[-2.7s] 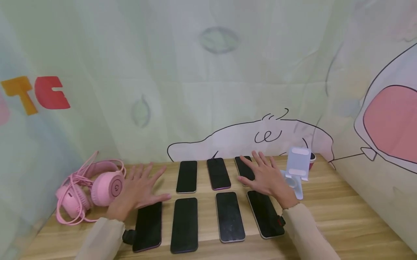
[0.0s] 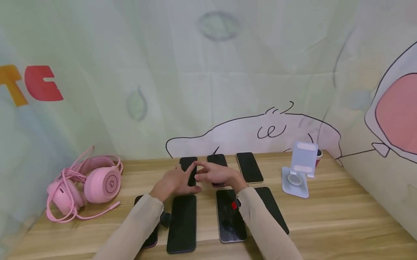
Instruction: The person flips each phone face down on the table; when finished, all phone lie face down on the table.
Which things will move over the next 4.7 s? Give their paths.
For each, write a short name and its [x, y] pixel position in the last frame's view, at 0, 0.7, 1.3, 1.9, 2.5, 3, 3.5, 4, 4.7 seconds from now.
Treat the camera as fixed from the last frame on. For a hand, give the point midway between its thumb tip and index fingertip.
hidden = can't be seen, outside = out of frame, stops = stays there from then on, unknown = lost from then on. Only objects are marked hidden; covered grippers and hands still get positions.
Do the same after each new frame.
left hand: [191, 175] [187, 167] [183, 161] [176, 162] [178, 170] [176, 171] [182, 173] [196, 172] [207, 169]
right hand: [186, 169] [187, 165] [183, 165] [183, 171] [187, 171] [188, 172] [195, 170] [211, 165] [220, 164]

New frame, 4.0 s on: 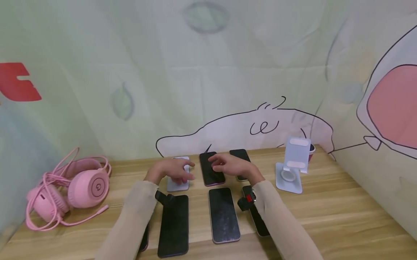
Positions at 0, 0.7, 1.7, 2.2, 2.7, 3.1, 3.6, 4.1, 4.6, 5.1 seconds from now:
left hand: [188, 172] [199, 168] [205, 167] [207, 169] [204, 170] [206, 171] [204, 171] [205, 166] [206, 156] [199, 157]
right hand: [203, 164] [212, 162] [208, 162] [216, 160] [215, 160] [213, 161] [213, 161] [213, 158] [211, 153] [207, 160]

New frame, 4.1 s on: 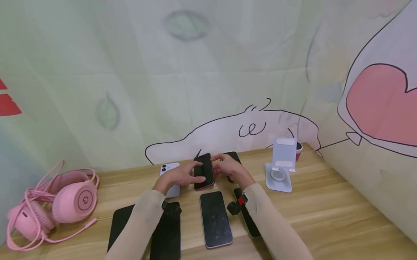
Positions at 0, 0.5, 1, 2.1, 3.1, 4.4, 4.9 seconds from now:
left hand: [196, 171] [197, 160] [190, 162] [186, 164] [192, 174] [199, 169] [212, 168]
right hand: [204, 162] [202, 157] [197, 165] [199, 166] [204, 166] [217, 162] [227, 159]

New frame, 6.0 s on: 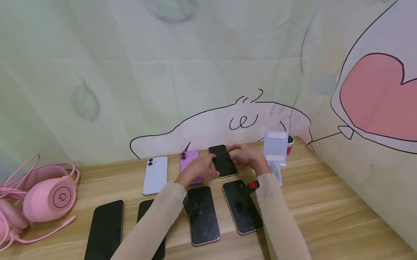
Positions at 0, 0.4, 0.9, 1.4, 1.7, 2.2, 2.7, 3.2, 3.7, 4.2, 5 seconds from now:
cream white phone: [223, 161] [222, 161] [220, 159] [216, 160] [214, 160] [211, 160] [213, 162] [216, 162] [217, 163] stops
left hand: [210, 164] [211, 164] [210, 162] [208, 155] [207, 151] [203, 151] [199, 154] [201, 157] [201, 159] [202, 163] [202, 162]
right hand: [222, 154] [221, 153] [219, 150] [214, 150] [210, 152] [207, 156] [211, 156] [214, 157] [215, 157] stops

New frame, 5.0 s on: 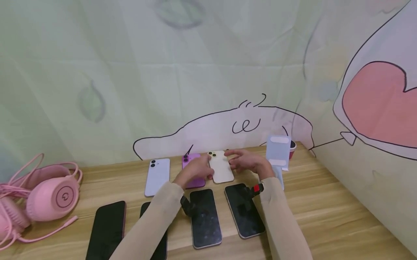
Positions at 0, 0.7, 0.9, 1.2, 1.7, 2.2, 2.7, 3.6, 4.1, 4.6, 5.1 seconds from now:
left hand: [204, 165] [206, 165] [205, 166] [198, 165] [174, 171] [153, 179] [138, 185] [117, 199] [114, 206] [118, 209] [121, 208]
right hand: [219, 158] [216, 155] [214, 157] [212, 156] [210, 156] [198, 160] [181, 169] [141, 185] [131, 196] [122, 203] [117, 206]

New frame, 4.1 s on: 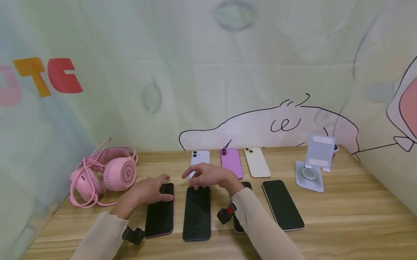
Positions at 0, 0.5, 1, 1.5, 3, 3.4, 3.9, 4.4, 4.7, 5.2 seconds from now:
purple phone: [160, 210] [160, 210] [160, 210] [160, 210] [153, 201] [148, 203] [153, 206] [155, 205] stops
left hand: [164, 187] [168, 190] [170, 190] [168, 188] [153, 179] [142, 184] [150, 184] [151, 188] stops
right hand: [179, 180] [172, 185] [168, 187] [168, 186] [166, 186] [163, 190] [163, 188] [162, 191] [163, 197] [163, 199]

